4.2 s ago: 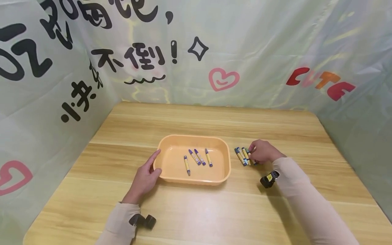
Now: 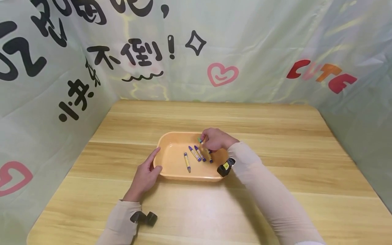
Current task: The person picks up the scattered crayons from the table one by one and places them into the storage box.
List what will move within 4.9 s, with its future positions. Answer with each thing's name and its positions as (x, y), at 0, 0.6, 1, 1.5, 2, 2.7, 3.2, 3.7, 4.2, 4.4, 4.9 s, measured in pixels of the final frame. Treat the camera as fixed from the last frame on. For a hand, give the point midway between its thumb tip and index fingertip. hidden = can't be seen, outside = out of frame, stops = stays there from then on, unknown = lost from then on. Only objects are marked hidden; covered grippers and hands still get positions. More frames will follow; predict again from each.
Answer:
yellow crayon with dark end: (245, 153) (245, 153) (245, 153) (245, 153) (245, 153) (245, 152) (246, 147) (239, 141) (231, 139) (227, 140) (217, 141)
right hand: (205, 145) (210, 142) (222, 136) (239, 140) (247, 146) (247, 147) (247, 142) (239, 136) (230, 133) (226, 133) (216, 136)

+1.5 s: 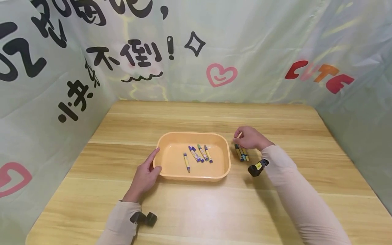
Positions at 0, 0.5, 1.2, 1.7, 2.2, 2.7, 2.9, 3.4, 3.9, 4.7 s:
yellow crayon with dark end: (245, 153) (245, 153) (245, 152) (245, 147) (238, 141) (230, 139) (226, 140) (216, 141) (207, 146) (202, 155)
right hand: (238, 140) (246, 146) (246, 147) (247, 142) (239, 136) (229, 133) (225, 133) (215, 136) (205, 142) (200, 145)

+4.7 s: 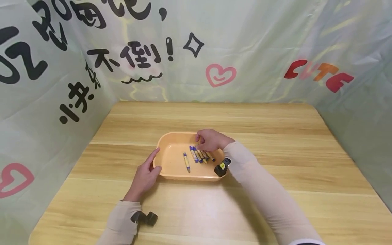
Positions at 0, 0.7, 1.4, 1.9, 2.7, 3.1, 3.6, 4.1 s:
teal crayon with yellow wrapper: (240, 152) (240, 152) (240, 152) (245, 153) (242, 145) (238, 136) (229, 135) (214, 137)
right hand: (200, 145) (219, 136) (240, 146) (244, 147) (245, 145) (238, 135) (229, 132) (214, 134)

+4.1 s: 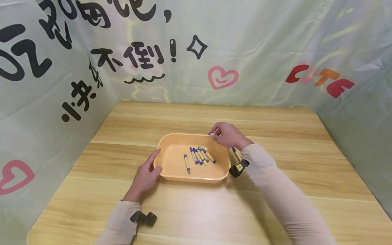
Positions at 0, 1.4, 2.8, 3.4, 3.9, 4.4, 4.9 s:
teal crayon with yellow wrapper: (215, 138) (213, 153) stops
blue crayon with yellow wrapper: (237, 154) hidden (239, 153) (232, 143) (224, 138) (207, 141) (198, 146)
right hand: (215, 136) (209, 145) (240, 155) (233, 142) (224, 137) (207, 140) (197, 146)

